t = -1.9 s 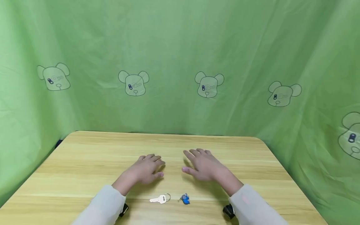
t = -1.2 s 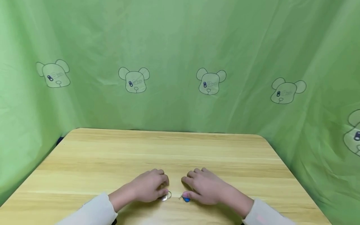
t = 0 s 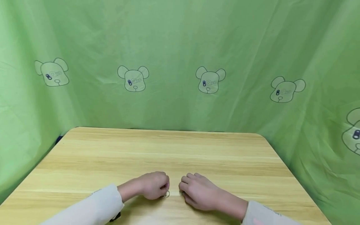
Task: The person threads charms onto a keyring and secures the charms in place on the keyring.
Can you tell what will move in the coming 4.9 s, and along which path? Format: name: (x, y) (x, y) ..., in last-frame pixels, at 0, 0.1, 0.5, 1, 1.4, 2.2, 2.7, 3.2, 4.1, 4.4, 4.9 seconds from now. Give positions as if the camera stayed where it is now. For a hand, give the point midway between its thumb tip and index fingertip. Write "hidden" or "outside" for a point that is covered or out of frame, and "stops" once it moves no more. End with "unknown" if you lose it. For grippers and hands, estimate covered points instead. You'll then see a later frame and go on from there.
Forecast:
silver key on keyring: (166, 194) (166, 195) (165, 190) (166, 171) (169, 163) (174, 141) (176, 141) stops
left hand: (174, 190) (174, 190) (176, 183) (175, 162) (177, 154) (182, 135) stops
right hand: (192, 192) (193, 191) (192, 188) (191, 175) (191, 160) (189, 138) (191, 135) stops

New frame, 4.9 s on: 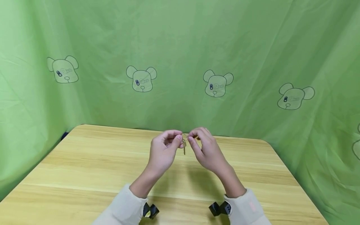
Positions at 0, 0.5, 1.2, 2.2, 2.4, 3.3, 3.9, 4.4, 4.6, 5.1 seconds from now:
left hand: (191, 135) (193, 137) (192, 138) (197, 141) (197, 141) (196, 140) (197, 141) (196, 142) (195, 139) (193, 138)

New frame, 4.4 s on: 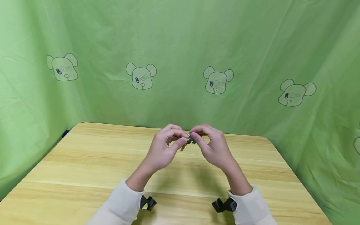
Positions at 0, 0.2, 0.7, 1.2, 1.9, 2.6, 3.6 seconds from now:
small blue charm: (193, 141) (193, 140) (189, 142) (187, 144) (186, 146) stops
right hand: (200, 134) (201, 133) (198, 136) (195, 138) (194, 140) stops

